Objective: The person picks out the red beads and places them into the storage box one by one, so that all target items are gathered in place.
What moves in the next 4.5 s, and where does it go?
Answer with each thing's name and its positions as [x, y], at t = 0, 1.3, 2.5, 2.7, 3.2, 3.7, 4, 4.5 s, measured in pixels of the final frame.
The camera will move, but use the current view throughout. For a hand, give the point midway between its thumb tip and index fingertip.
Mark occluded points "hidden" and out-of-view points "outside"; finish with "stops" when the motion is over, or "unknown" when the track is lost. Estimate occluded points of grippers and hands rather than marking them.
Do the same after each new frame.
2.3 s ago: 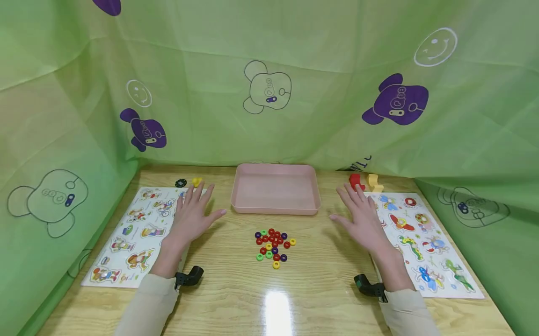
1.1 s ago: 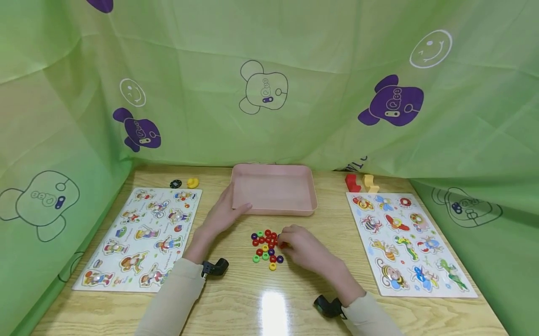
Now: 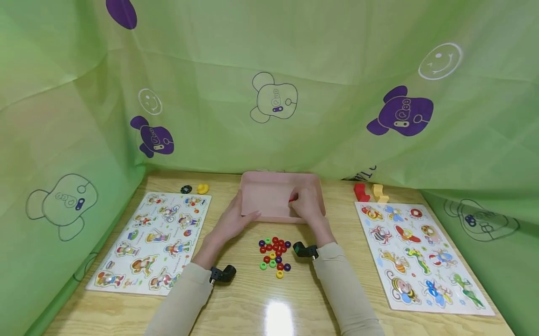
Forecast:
red bead: [280, 243] [280, 239] [282, 200] [283, 201] [283, 203] stops
red bead: [275, 240] [275, 240] [275, 240] [275, 240] [275, 240] [275, 241] [274, 241] [276, 229]
right hand: [296, 203] [281, 242] [284, 206] [285, 206] [280, 211] [276, 240] [273, 243] [277, 233]

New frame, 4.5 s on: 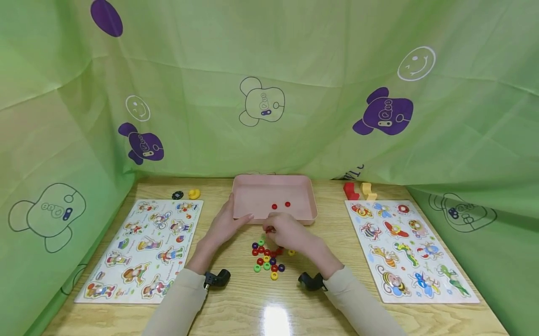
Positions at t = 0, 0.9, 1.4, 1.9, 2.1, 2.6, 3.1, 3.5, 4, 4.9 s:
red bead: [269, 230] [289, 206] stops
red bead: [280, 251] [280, 251] [280, 251] [278, 250] [278, 249] [281, 233] [283, 206] [280, 209] [280, 210] [281, 213]
right hand: [270, 234] [290, 211] [283, 218] [281, 254] [282, 254] [282, 241] [284, 212] [285, 214] [279, 215] [276, 256]

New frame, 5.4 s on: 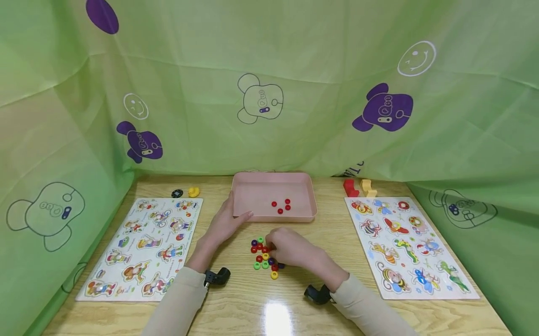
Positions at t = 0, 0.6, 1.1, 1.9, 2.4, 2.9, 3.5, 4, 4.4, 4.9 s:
red bead: [271, 247] [277, 212] [283, 200] stops
red bead: [265, 249] [265, 249] [265, 249] [265, 249] [265, 248] [262, 245] [265, 223] [268, 210] [274, 207] [275, 206]
right hand: [274, 254] [279, 217] [287, 205] [272, 214] [266, 251] [267, 251] [267, 227] [268, 213] [273, 212] [275, 207]

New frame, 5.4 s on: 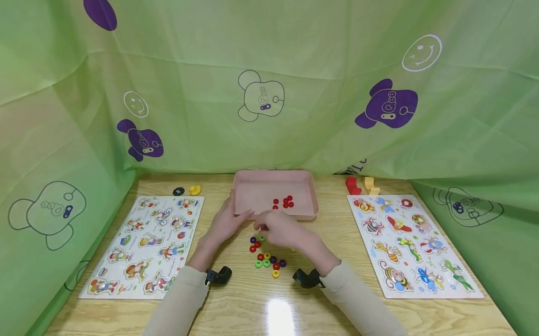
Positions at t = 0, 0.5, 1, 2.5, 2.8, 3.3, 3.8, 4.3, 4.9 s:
red bead: [257, 245] [255, 244] [255, 229] hidden [267, 206] stops
red bead: [253, 248] [253, 248] [253, 248] [253, 248] [253, 248] [250, 250] [250, 248] [256, 226] [274, 197]
right hand: [262, 232] [258, 249] [261, 235] [272, 211] [263, 235] [252, 256] [253, 253] [256, 230] [276, 201]

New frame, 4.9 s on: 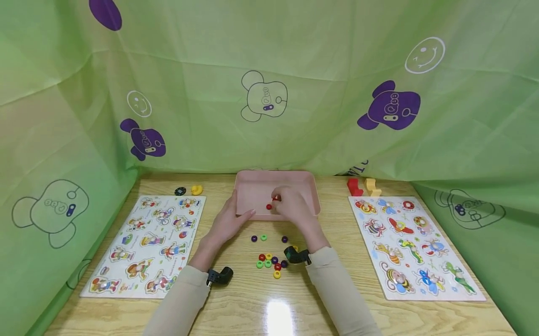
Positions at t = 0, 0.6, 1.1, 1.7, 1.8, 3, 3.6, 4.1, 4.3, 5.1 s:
red bead: [278, 267] [278, 267] [278, 267] [278, 267] [278, 267] [289, 208] [297, 202] stops
right hand: [278, 202] [289, 204] [294, 199] [281, 253] [279, 264] [290, 213] [302, 206] [276, 224] [267, 248] [262, 262]

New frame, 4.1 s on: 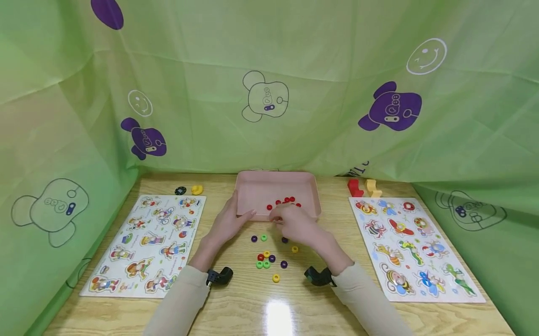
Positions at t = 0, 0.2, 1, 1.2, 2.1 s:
red bead: [260, 257] [260, 257] [261, 255] [264, 247] [296, 196]
right hand: [277, 224] [267, 248] [262, 262] [263, 255] [298, 198]

